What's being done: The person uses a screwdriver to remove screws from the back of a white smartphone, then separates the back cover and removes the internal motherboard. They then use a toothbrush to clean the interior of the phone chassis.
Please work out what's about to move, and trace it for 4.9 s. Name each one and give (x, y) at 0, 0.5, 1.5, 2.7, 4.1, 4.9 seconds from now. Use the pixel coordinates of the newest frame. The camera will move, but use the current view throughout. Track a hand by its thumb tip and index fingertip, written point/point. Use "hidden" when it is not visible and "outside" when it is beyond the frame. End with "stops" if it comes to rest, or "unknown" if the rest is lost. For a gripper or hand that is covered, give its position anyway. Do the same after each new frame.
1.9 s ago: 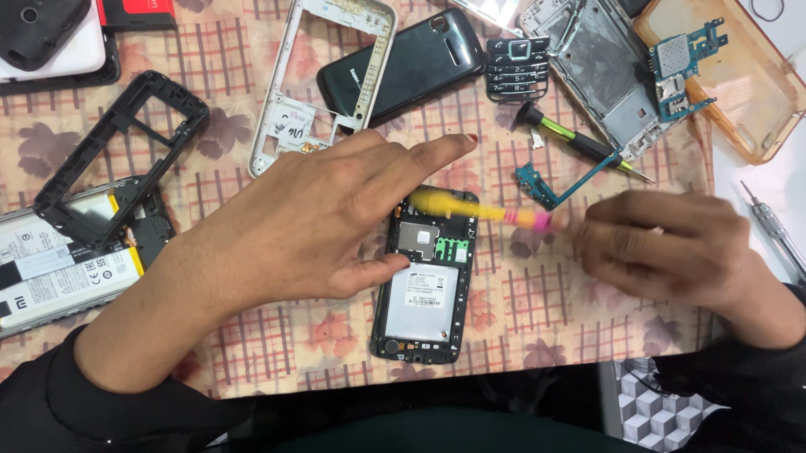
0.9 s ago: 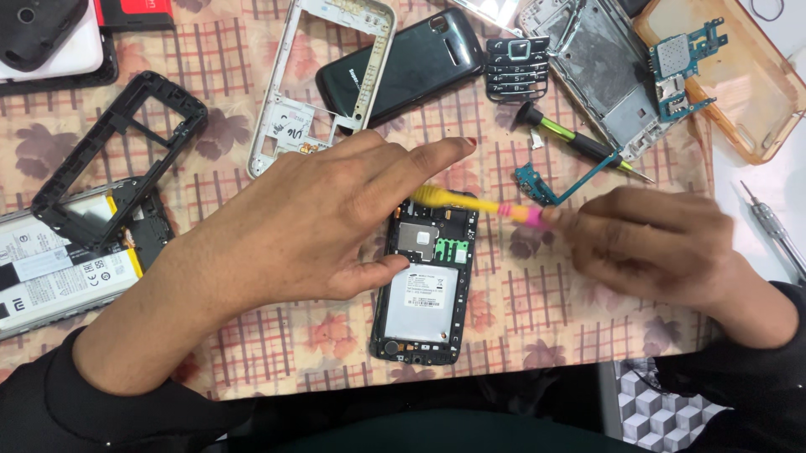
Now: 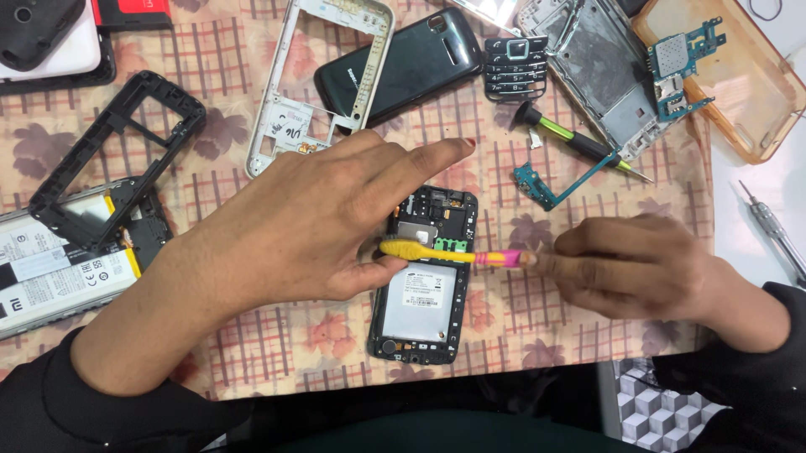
yellow and pink toothbrush: (496, 258) (500, 243) (523, 208) (508, 254) (563, 257) (586, 220)
right hand: (557, 283)/(547, 272) (561, 259)/(548, 248) (564, 266)/(576, 247) (568, 275)/(562, 263) (635, 269)/(615, 252) (644, 231)/(642, 231)

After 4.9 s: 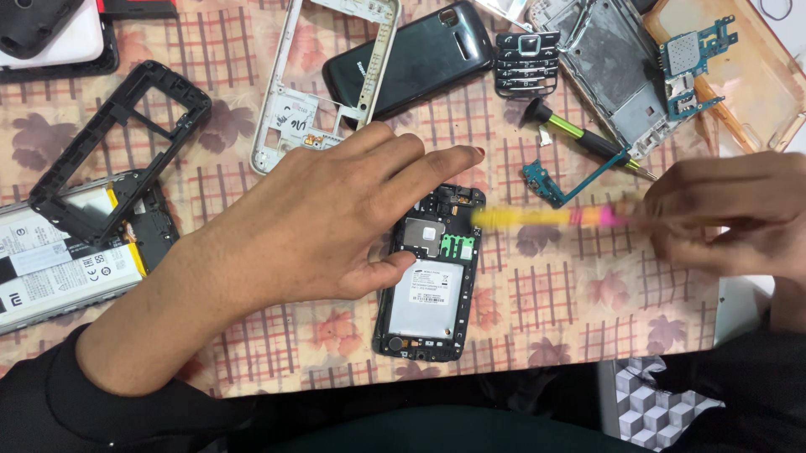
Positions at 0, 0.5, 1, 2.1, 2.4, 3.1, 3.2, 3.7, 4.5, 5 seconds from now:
yellow and pink toothbrush: (589, 216) (568, 235) (572, 233) (582, 207) (558, 203) (571, 209) (572, 216) (561, 212) (566, 316) (559, 362)
left hand: (403, 264)/(463, 145) (402, 265)/(465, 148) (402, 267)/(464, 148) (401, 266)/(458, 149) (402, 268)/(460, 148) (405, 270)/(459, 149) (405, 270)/(457, 149) (403, 265)/(460, 149) (411, 269)/(427, 200) (415, 252)/(433, 206)
right hand: (647, 228)/(645, 228) (624, 248)/(621, 236) (633, 241)/(640, 237) (646, 222)/(641, 209) (625, 228)/(628, 214) (617, 223)/(610, 200) (613, 253)/(629, 257) (612, 228)/(600, 214) (612, 326)/(631, 328) (589, 373)/(591, 359)

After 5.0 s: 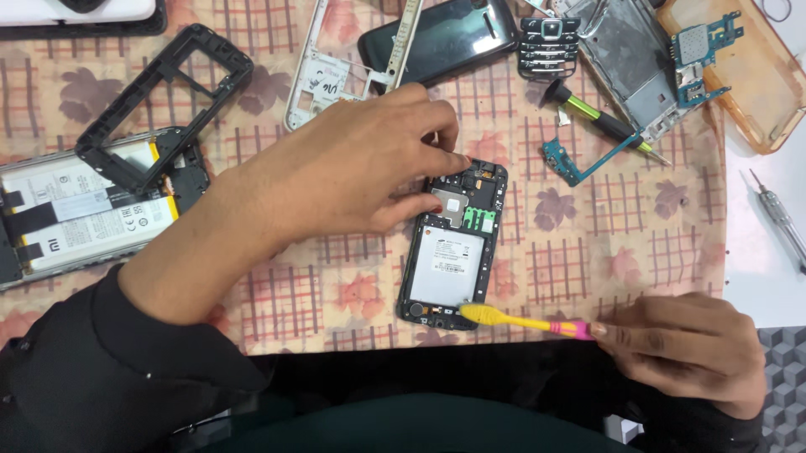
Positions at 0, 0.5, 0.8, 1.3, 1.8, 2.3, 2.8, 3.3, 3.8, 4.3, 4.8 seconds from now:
yellow and pink toothbrush: (568, 328) (570, 343) (509, 341) (550, 358) (531, 348) (555, 355) (551, 353) (540, 344) (530, 311) (520, 271) (523, 285)
left hand: (435, 211)/(455, 167) (437, 218)/(456, 170) (432, 217)/(450, 175) (433, 215)/(453, 174) (392, 285)/(482, 158) (378, 287)/(472, 144) (408, 296)/(484, 152) (386, 310)/(486, 169) (418, 343)/(530, 167) (429, 341)/(530, 188) (415, 353)/(527, 169)
right hand: (597, 339)/(599, 324) (608, 361)/(602, 353) (568, 360)/(559, 342) (589, 378)/(582, 355) (566, 365)/(558, 341) (586, 371)/(581, 352) (583, 368)/(578, 347) (575, 353)/(580, 343) (578, 332)/(559, 304) (573, 302)/(562, 276) (557, 312)/(550, 282)

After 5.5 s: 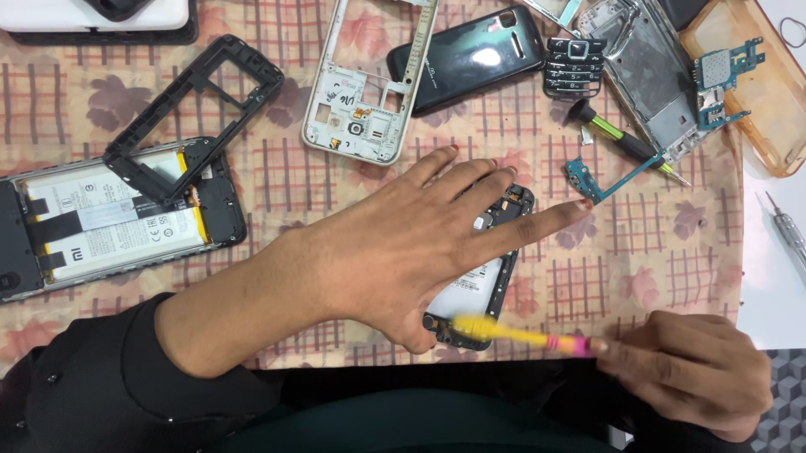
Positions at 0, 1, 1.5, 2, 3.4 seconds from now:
yellow and pink toothbrush: (565, 344) (602, 313) (609, 292) (578, 309) (563, 294)
left hand: (428, 356)/(572, 212) (436, 361)/(557, 199) (433, 356)/(547, 202) (435, 361)/(551, 203) (432, 357)/(553, 205)
right hand: (602, 361)/(602, 335) (635, 320)/(642, 302) (637, 294)/(651, 290) (610, 322)/(620, 308) (595, 314)/(608, 302)

